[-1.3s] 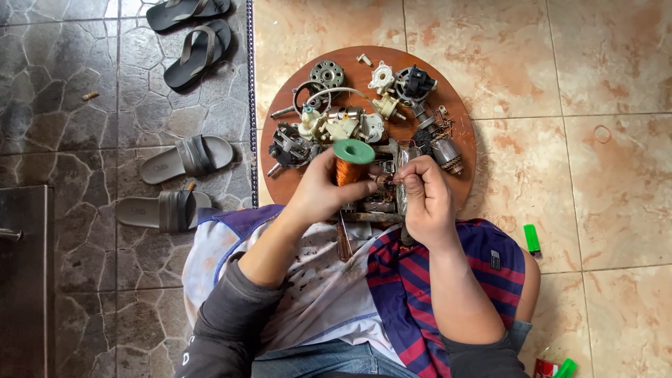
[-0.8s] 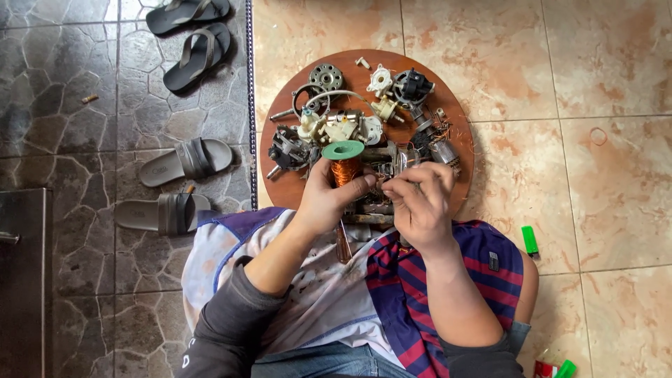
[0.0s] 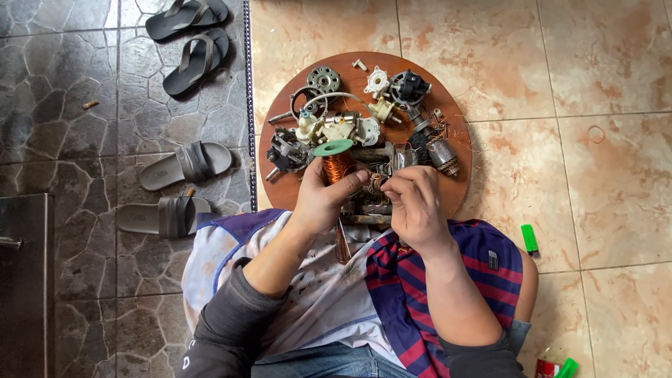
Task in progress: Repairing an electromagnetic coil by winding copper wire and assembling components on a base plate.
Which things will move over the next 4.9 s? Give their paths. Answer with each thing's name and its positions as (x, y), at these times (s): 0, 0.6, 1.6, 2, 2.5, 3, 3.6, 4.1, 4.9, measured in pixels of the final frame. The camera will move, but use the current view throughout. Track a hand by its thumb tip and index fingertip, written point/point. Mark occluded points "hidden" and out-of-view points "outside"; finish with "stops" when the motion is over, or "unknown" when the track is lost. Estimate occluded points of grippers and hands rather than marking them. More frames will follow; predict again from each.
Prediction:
left hand: (362, 177)/(353, 165) (373, 189)/(363, 172) (353, 167)/(344, 158) (353, 168)/(340, 156) (361, 178)/(355, 166) (363, 190)/(356, 172) (363, 182)/(349, 165) (364, 187)/(354, 161) (367, 200)/(354, 160)
right hand: (385, 187)/(380, 188) (390, 186)/(382, 188) (408, 193)/(399, 198) (403, 211)/(394, 208) (400, 189)/(401, 183) (393, 184)/(406, 191) (377, 194)/(388, 195) (375, 186)/(378, 182) (371, 201)/(390, 159)

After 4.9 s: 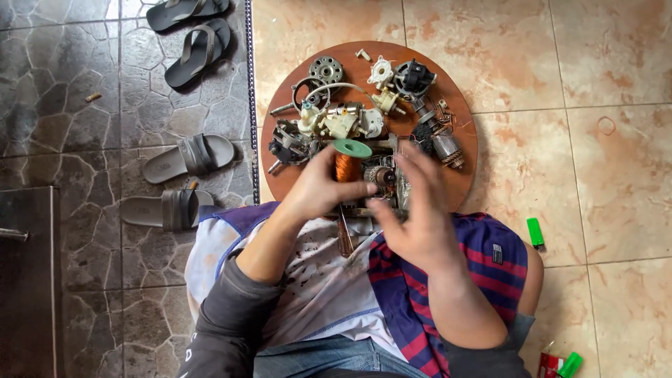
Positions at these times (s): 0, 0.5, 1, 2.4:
green spool of copper wire: (349, 166) (312, 136) (334, 153) (353, 176)
left hand: (371, 195)/(357, 154) (320, 124)/(326, 136) (345, 144)/(346, 150) (377, 186)/(367, 165)
right hand: (374, 196)/(394, 154) (427, 177)/(428, 182) (376, 201)/(376, 170) (402, 186)/(394, 189)

